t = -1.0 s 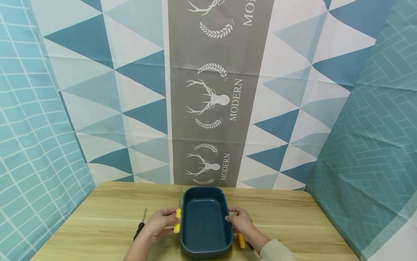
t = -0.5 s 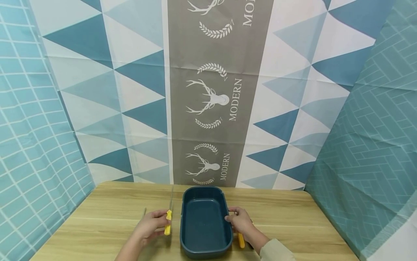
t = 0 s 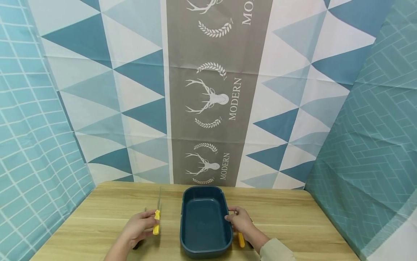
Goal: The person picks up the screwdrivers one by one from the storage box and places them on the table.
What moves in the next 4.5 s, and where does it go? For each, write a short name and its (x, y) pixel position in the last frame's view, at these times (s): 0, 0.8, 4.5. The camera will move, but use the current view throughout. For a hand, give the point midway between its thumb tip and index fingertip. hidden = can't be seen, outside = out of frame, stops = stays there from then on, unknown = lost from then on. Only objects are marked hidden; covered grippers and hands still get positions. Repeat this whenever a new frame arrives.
yellow-handled screwdriver: (158, 215) (144, 217) (125, 230)
left hand: (153, 219) (138, 222) (117, 229)

